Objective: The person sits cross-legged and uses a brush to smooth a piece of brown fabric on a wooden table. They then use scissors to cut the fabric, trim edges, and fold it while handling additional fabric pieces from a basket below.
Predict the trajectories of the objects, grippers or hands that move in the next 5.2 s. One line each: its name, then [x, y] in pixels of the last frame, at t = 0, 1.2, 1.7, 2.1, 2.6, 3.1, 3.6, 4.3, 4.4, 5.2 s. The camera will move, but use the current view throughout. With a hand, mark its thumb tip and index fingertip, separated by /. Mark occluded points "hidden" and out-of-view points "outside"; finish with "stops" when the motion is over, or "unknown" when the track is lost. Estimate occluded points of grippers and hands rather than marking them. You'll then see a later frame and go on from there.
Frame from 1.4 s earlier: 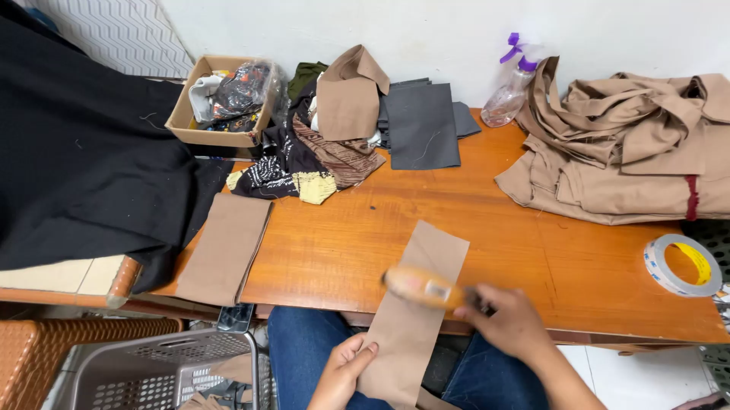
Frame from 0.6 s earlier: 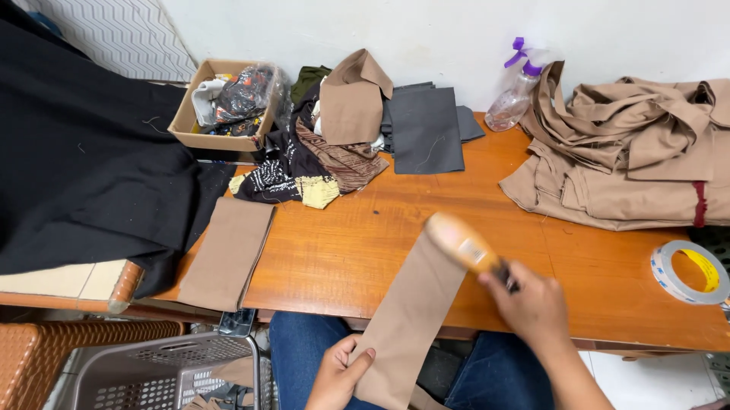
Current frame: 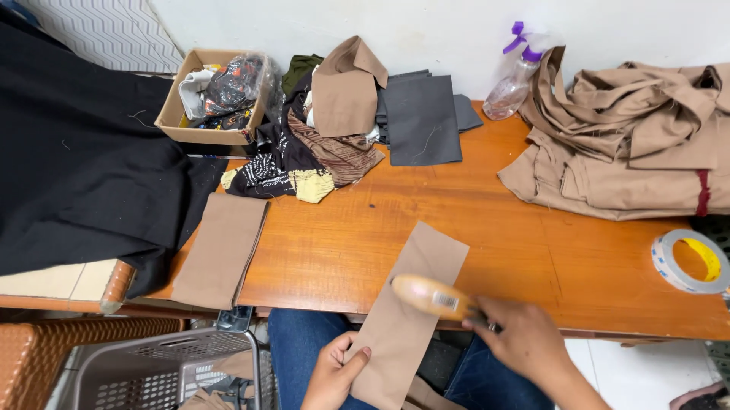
wooden brush with black bristles: [447, 303] [451, 251] [424, 277] [510, 234] [524, 258] [510, 297] stops
rectangular brown fabric piece: [405, 317] [398, 316] [400, 313] [399, 310] [415, 340] outside outside outside outside outside
small black thread snips: [484, 321] [469, 278] [444, 306] [519, 250] [530, 314] outside outside outside outside outside
left hand: [368, 348]/[373, 346] [370, 351]/[369, 344] [372, 350]/[372, 344] [362, 355]/[362, 356] [386, 393]/[395, 360] outside outside outside outside/[361, 406] [359, 376]/[353, 362]
right hand: [467, 323]/[473, 308] [458, 266]/[470, 258] [443, 289]/[460, 308] [512, 248]/[530, 235] [527, 294]/[537, 281] [482, 398]/[485, 380] outside outside outside outside

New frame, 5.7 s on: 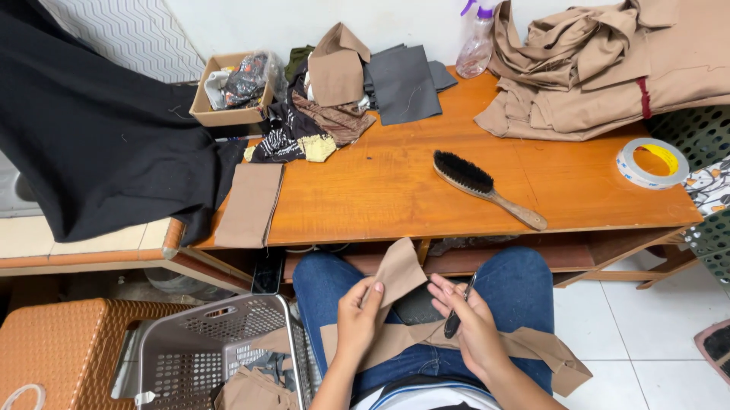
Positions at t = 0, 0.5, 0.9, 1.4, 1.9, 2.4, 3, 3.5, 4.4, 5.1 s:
rectangular brown fabric piece: [386, 290] [406, 340] [414, 353] [422, 360] [413, 366] [408, 356] [413, 363] [416, 370] [410, 329] [406, 342]
small black thread snips: [459, 310] [477, 333] [496, 349] [503, 369] [480, 395] [477, 404] [483, 361] [475, 367] [502, 322] [503, 349]
left hand: [379, 285]/[388, 283] [397, 313]/[408, 267] [415, 329]/[401, 332] [411, 334]/[427, 317] [432, 356]/[425, 333] [425, 339]/[412, 326] [418, 329]/[407, 354] [414, 329]/[429, 334] [444, 382]/[447, 378] outside/[468, 401]
right hand: [449, 288]/[453, 301] [439, 337]/[477, 347] [457, 352]/[491, 364] [464, 371]/[500, 387] [499, 361]/[471, 393] [471, 366]/[466, 408] [458, 363]/[463, 367] [467, 381]/[458, 376] [472, 319]/[497, 335] [479, 342]/[500, 358]

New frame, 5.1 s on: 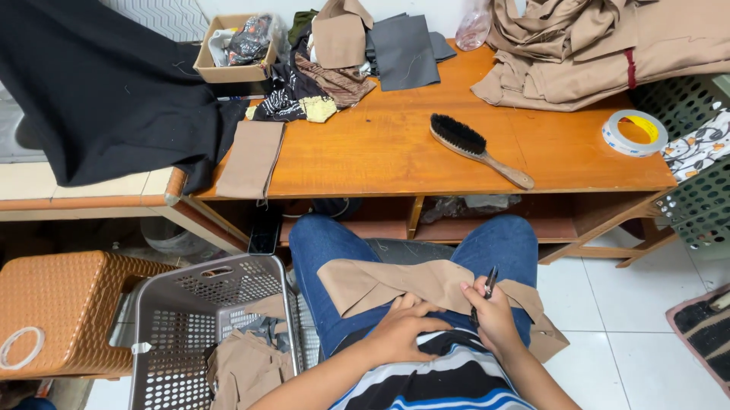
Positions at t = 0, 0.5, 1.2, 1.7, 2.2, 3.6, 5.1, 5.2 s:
rectangular brown fabric piece: [397, 285] [402, 281] [402, 280] [400, 277] [413, 291] [397, 269] stops
small black thread snips: [487, 289] [490, 288] [492, 286] [487, 279] [494, 295] [463, 322] [458, 309] [458, 309]
left hand: [439, 358]/[453, 331] [394, 362]/[410, 317] [413, 357]/[440, 332] [423, 332]/[425, 316] [445, 307]/[437, 239] [439, 284]/[356, 247] [438, 282]/[362, 245] [437, 282]/[364, 242]
right hand: [465, 285]/[484, 297] [467, 280]/[484, 293] [469, 279]/[485, 292] [463, 275]/[482, 287] [456, 294]/[487, 307] [466, 295]/[454, 325] stops

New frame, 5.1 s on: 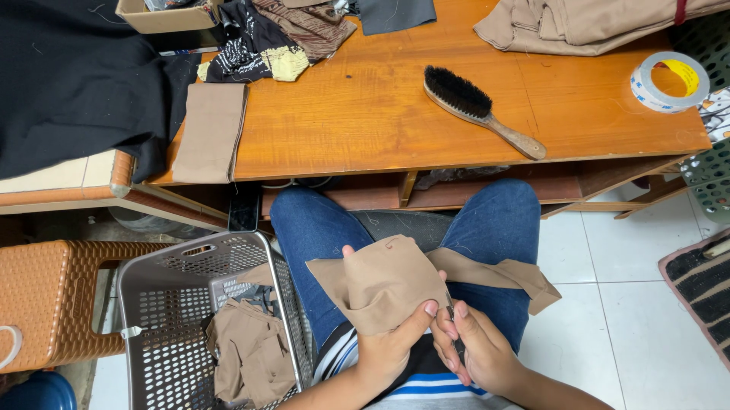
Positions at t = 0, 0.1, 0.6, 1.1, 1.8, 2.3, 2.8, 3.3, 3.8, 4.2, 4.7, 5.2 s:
rectangular brown fabric piece: [382, 285] [382, 285] [381, 283] [383, 282] [388, 282] [388, 281] [388, 280] [388, 280] [391, 285] [397, 282] [422, 314] [411, 290]
small black thread snips: [454, 325] [454, 325] [452, 322] [450, 319] [455, 319] [453, 318] [452, 321] [454, 319] [459, 289] [468, 296] [473, 319] [470, 310]
left hand: [431, 304]/[339, 255] [429, 304]/[341, 253] [427, 300]/[339, 254] [425, 299]/[340, 252] [423, 295]/[349, 252] [425, 293]/[350, 250] [425, 293]/[351, 249] [427, 295]/[354, 251] [438, 313]/[361, 251] outside/[437, 344] [432, 317]/[400, 310] [428, 303]/[399, 282]
right hand: [461, 301]/[450, 343] [461, 302]/[450, 342] [459, 301]/[450, 341] [458, 297]/[450, 337] [460, 291]/[451, 341] [460, 290]/[451, 337] [457, 290]/[450, 337] [457, 289]/[448, 344] [445, 294]/[438, 306] [448, 293]/[454, 296] [455, 323]/[454, 320] [447, 313]/[443, 313]

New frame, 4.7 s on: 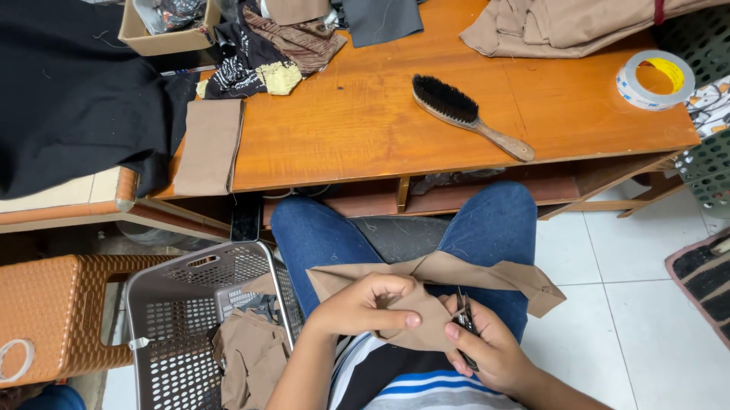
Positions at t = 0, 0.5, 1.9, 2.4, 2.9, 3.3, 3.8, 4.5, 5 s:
rectangular brown fabric piece: [413, 317] [402, 294] [394, 290] stops
small black thread snips: [464, 321] [462, 313] [454, 346] [453, 337] [453, 335] [453, 334] [454, 335] [453, 332] [457, 326]
left hand: [419, 319]/[389, 314] [417, 306]/[389, 286] [417, 304]/[386, 279] [423, 308]/[389, 286] [422, 306]/[391, 283] stops
right hand: [447, 326]/[447, 322] [440, 316]/[435, 316] [452, 310]/[444, 349] [454, 306]/[448, 346] [454, 304]/[448, 345] [452, 304]/[450, 352] [454, 304]/[445, 339] [453, 304]/[449, 342] [460, 301]/[444, 331]

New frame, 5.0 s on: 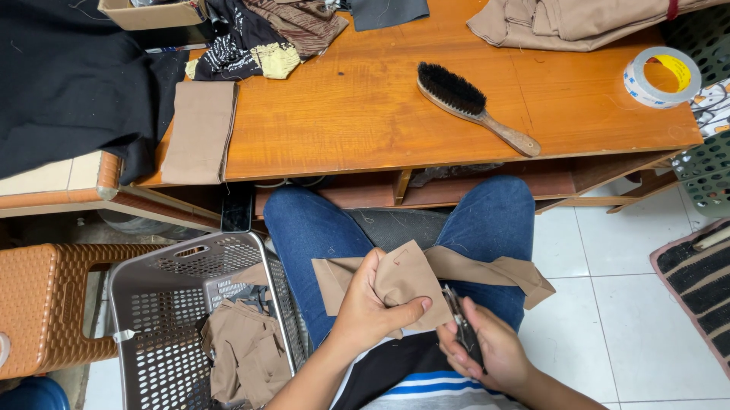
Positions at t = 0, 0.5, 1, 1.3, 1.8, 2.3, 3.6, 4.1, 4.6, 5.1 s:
right hand: [466, 300]/[449, 331] [466, 304]/[431, 307] [455, 319]/[451, 301] [467, 305]/[454, 331] [460, 301]/[459, 339] stops

